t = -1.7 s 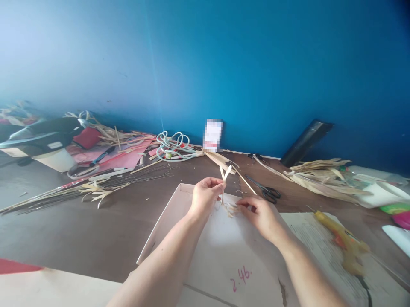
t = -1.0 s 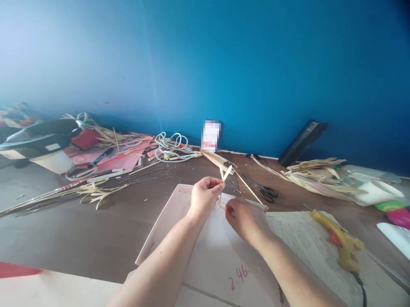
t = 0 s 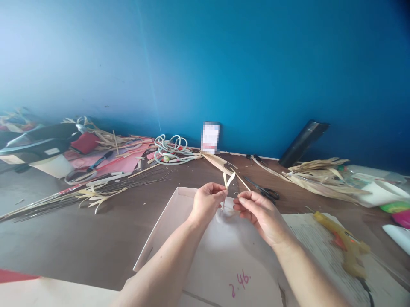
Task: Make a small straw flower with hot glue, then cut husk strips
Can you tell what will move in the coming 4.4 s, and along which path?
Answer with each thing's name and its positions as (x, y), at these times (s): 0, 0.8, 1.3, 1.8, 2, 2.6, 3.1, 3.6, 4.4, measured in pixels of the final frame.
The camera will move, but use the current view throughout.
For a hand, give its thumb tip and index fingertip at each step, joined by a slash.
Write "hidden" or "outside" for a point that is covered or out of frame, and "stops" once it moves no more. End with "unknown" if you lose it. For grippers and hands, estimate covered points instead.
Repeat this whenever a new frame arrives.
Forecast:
right hand: (240, 198)/(238, 198) (233, 219)/(232, 216) (237, 216)/(234, 217) (239, 218)/(231, 214) (237, 214)/(232, 215) (239, 215)/(234, 214) (238, 210)/(235, 210) (237, 214)/(235, 216) (241, 206)/(240, 209)

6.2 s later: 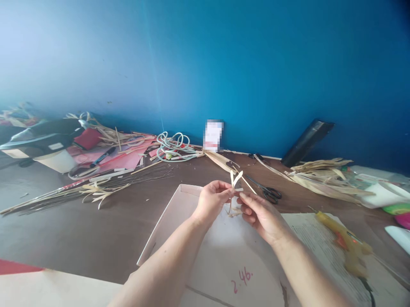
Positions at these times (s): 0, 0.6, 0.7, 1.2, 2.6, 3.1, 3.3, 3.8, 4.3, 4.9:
small straw flower: (233, 184) (238, 187) (239, 187) (241, 188) (244, 188) (245, 189) stops
short curled husk strip: (239, 190) (250, 188) (251, 188) (252, 187) (254, 193) stops
left hand: (237, 188)/(232, 189) (240, 194)/(236, 194) (240, 195)/(236, 194) (239, 194)/(234, 191) (237, 197)/(234, 198) (236, 198)/(234, 199) (235, 198)/(234, 199) (233, 198)/(233, 200) (234, 199)/(234, 200) (242, 202)/(238, 198)
right hand: (242, 195)/(238, 195) (247, 190)/(247, 194) (248, 189)/(247, 194) (249, 190)/(246, 194) (244, 194)/(241, 195) (241, 195)/(242, 199) (240, 195)/(241, 199) (239, 194)/(241, 200) (240, 194)/(242, 201) (243, 196)/(244, 202)

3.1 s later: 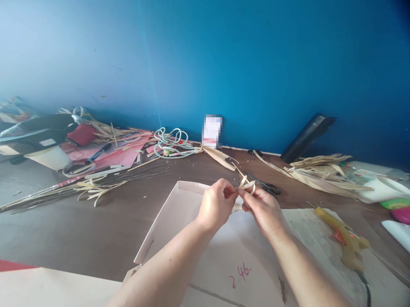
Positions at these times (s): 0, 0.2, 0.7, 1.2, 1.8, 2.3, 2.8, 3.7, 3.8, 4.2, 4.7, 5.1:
left hand: (235, 194)/(233, 195) (234, 194)/(233, 195) (232, 194)/(232, 196) (233, 195)/(233, 196) (241, 198)/(237, 194) (240, 195)/(240, 195) (246, 196)/(242, 198) (247, 196)/(244, 199) (247, 197)/(245, 199) (248, 200)/(247, 200) (245, 195)/(242, 197) (243, 191)/(241, 193)
right hand: (240, 191)/(241, 195) (239, 191)/(240, 196) (238, 191)/(240, 196) (239, 190)/(241, 198) (242, 192)/(243, 199) (243, 191)/(242, 197) (243, 190)/(240, 193) (243, 191)/(243, 197) (243, 191)/(243, 197) (244, 191)/(244, 197) (244, 190)/(240, 191) (249, 187)/(247, 181)

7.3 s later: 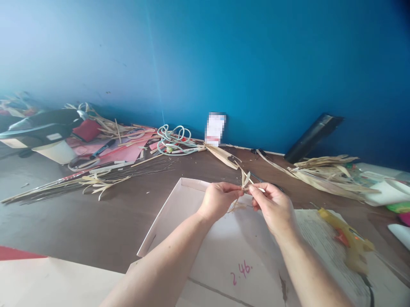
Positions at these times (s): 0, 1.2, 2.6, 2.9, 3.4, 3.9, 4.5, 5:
short curled husk strip: (258, 188) (255, 183) (257, 185) (257, 185) (249, 183) (248, 184) (253, 193) (259, 187)
left hand: (245, 192)/(243, 192) (244, 190)/(243, 192) (247, 193)/(244, 193) (246, 193)/(244, 193) (245, 189)/(242, 190) (243, 190)/(241, 191) (250, 196)/(247, 200) (248, 193)/(244, 195)
right hand: (249, 185)/(250, 188) (250, 185)/(248, 187) (250, 185)/(254, 194) (250, 185)/(253, 195) (262, 179)/(257, 176) (250, 189)/(248, 182) (253, 196)/(248, 193) (254, 190)/(250, 188)

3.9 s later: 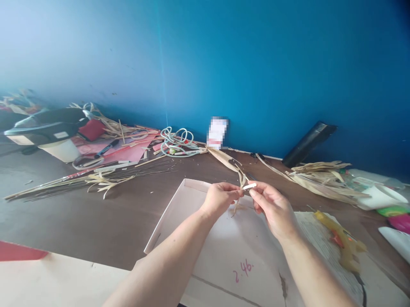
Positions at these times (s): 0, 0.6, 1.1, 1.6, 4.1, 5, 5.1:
small straw flower: (242, 184) (248, 192) (247, 187) stops
short curled husk strip: (250, 186) (255, 194) (260, 189) (254, 190) (249, 190) stops
yellow hot glue gun: (341, 238) (341, 238) (341, 238) (341, 238) hidden (314, 218) (306, 217)
left hand: (245, 191)/(243, 192) (252, 197)/(249, 201) (251, 194)/(246, 196) (251, 194)/(247, 196) (247, 194)/(243, 194) stops
right hand: (251, 190)/(249, 183) (255, 197)/(249, 194) (255, 191)/(252, 190) (254, 190)/(252, 191) unknown

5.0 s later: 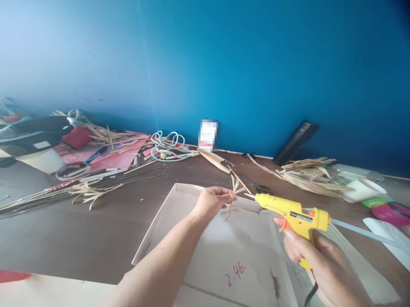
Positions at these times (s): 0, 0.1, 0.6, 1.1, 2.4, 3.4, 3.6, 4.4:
yellow hot glue gun: (296, 217) (290, 215) (283, 214) (284, 219) (278, 217) stops
right hand: (287, 230)/(281, 229) (281, 230)/(278, 235) (271, 228)/(270, 230) (269, 232)/(268, 225) (266, 230)/(265, 231) stops

